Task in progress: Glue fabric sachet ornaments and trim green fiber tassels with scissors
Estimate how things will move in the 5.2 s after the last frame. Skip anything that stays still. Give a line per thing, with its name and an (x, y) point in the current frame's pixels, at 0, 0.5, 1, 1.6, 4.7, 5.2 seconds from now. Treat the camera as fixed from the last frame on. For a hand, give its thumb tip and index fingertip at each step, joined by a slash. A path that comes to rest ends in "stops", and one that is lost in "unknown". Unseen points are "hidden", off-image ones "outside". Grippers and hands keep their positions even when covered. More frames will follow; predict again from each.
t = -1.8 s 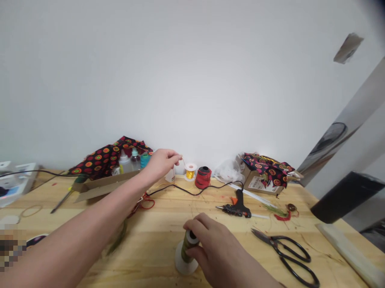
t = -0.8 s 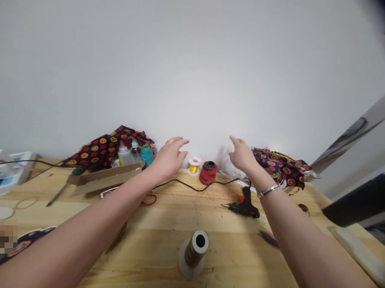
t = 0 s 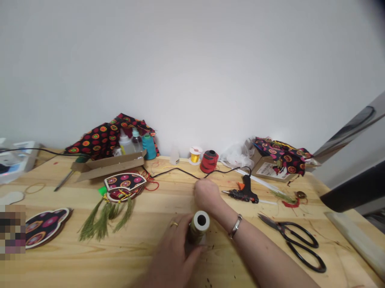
green thread spool: (198, 229) (191, 208) (190, 202) (182, 193) (193, 172) (193, 172)
thin green thread strand: hidden hidden hidden hidden outside (215, 220)
left hand: (199, 245)/(200, 219) (189, 219)/(193, 210) (194, 214)/(196, 194) (189, 198)/(187, 193) unknown
right hand: (187, 190)/(190, 186) (282, 214)/(287, 235) (205, 211)/(185, 193) (213, 243)/(201, 225) (238, 268)/outside (251, 216)/(253, 233)

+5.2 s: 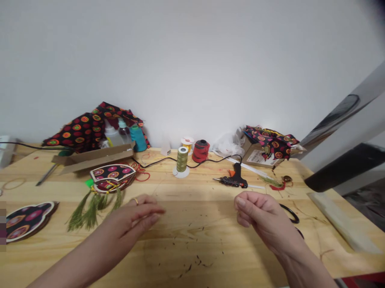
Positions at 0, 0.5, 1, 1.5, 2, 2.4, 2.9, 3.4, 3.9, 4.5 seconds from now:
thin green thread strand: (202, 203) (212, 211) (209, 203) (210, 192) (207, 206) (192, 229) (197, 218) (201, 199) (207, 204) (205, 201)
left hand: (159, 211)/(163, 213) (216, 216)/(222, 214) (193, 202)/(196, 213) (183, 197)/(185, 209) (201, 208)/(211, 228) (193, 202)/(194, 213) (197, 212)/(196, 233) (202, 200)/(202, 213) (206, 218)/(208, 227) (201, 213)/(205, 220)
right hand: (235, 197)/(237, 212) (209, 201)/(211, 214) (224, 197)/(227, 203) (243, 181)/(243, 189) (217, 196)/(217, 205) (197, 247)/(198, 259) (191, 231)/(186, 194) (207, 190)/(206, 201) (211, 182)/(212, 190) (210, 186)/(210, 191)

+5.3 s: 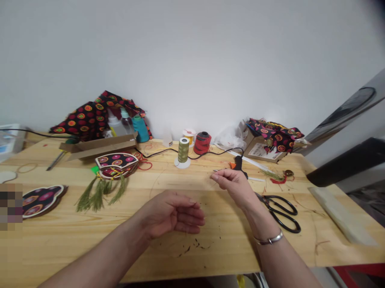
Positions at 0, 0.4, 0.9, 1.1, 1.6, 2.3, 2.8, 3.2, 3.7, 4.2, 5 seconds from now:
thin green thread strand: (205, 190) (203, 192) (203, 197) (203, 198) (204, 193) (200, 194) (201, 195) (199, 196) (200, 198) (199, 193) (205, 199)
left hand: (197, 203)/(200, 208) (198, 204)/(199, 208) (196, 206)/(197, 210) (196, 206)/(197, 211) (196, 207)/(197, 212) (194, 206)/(193, 214) (190, 202)/(190, 210) (188, 201)/(187, 210) (187, 203)/(188, 213) (174, 205)/(176, 215) (205, 200)/(213, 209)
right hand: (212, 176)/(211, 179) (211, 180)/(209, 182) (214, 186)/(214, 191) (216, 186)/(212, 185) (218, 179)/(213, 173) (220, 183)/(208, 182) (216, 185)/(214, 192) (216, 189)/(215, 197) (218, 185)/(217, 196) (230, 174)/(233, 186) (210, 199)/(211, 213)

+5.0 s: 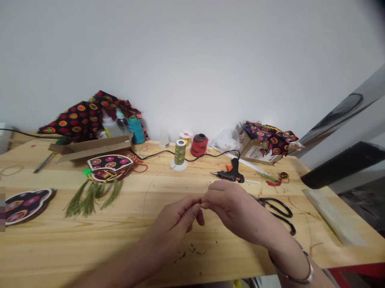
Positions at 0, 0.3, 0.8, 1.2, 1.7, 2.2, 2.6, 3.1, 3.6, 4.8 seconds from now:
black scissors: (275, 210) (275, 210) (264, 206) (268, 212) (248, 220) (208, 226) (205, 227) (207, 228) (205, 230) (220, 205)
thin green thread strand: (201, 203) (198, 207) (185, 206) (183, 205) (183, 202) (182, 197) (185, 200) (187, 204) stops
left hand: (201, 204)/(209, 213) (197, 208)/(198, 226) (187, 202)/(188, 212) (184, 203)/(187, 210) (182, 202)/(186, 201) (178, 200)/(183, 197) (181, 203)/(188, 199) (182, 208)/(190, 205) (182, 209)/(189, 205) (181, 207)/(187, 204)
right hand: (206, 203)/(208, 218) (201, 204)/(206, 214) (269, 205)/(262, 201) (274, 216)/(267, 208) (243, 244)/(235, 231) (229, 222)/(199, 258) (223, 213)/(193, 257) (223, 219)/(195, 253) (218, 226)/(197, 259) (262, 212)/(277, 195)

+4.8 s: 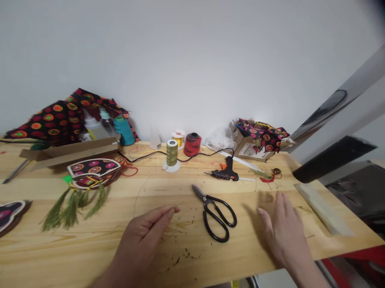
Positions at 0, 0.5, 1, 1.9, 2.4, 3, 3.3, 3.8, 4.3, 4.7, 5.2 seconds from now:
thin green thread strand: (178, 209) (184, 210) (185, 217) (201, 211) (198, 224) (184, 242) (180, 243) (176, 246) (175, 246) (174, 247) (175, 210)
left hand: (173, 212)/(180, 208) (180, 214)/(187, 212) (184, 221)/(194, 214) (180, 216)/(188, 224) (198, 235)/(206, 254) (187, 223)/(188, 233) (185, 217)/(184, 227) (182, 215)/(181, 220) (181, 212)/(182, 215) (182, 214)/(183, 216) (178, 212)/(177, 217)
right hand: (257, 211)/(271, 193) (240, 206)/(233, 209) (185, 220)/(186, 214) (217, 202)/(219, 211) (206, 205)/(204, 212) (192, 246)/(190, 259) (187, 255)/(187, 267) outside outside outside (204, 235)/(194, 229)

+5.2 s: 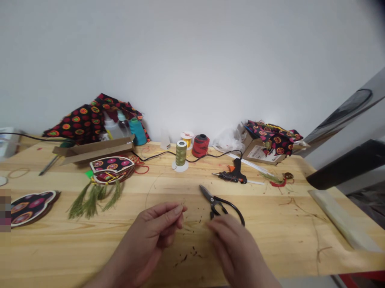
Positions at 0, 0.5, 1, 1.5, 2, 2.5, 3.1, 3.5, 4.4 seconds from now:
black scissors: (220, 207) (216, 209) (219, 241) (215, 245) (216, 245) (217, 245) (221, 239) (219, 242) (253, 220)
thin green thread strand: (183, 206) (181, 206) (182, 205) (187, 217) (188, 217) (188, 217) (186, 214) (192, 221) (190, 215)
left hand: (187, 209)/(186, 214) (184, 205)/(185, 214) (184, 204)/(181, 219) (189, 218)/(188, 233) (190, 218)/(188, 235) (191, 218)/(191, 233) (187, 214)/(189, 221) (192, 219)/(201, 220) (189, 216)/(194, 221)
right hand: (210, 233)/(202, 227) (229, 221)/(219, 204) (220, 272)/(212, 252) (208, 272)/(205, 259) (208, 262)/(208, 267) (205, 259)/(205, 267) (209, 255)/(208, 256) (228, 251)/(205, 265) (259, 219)/(262, 227)

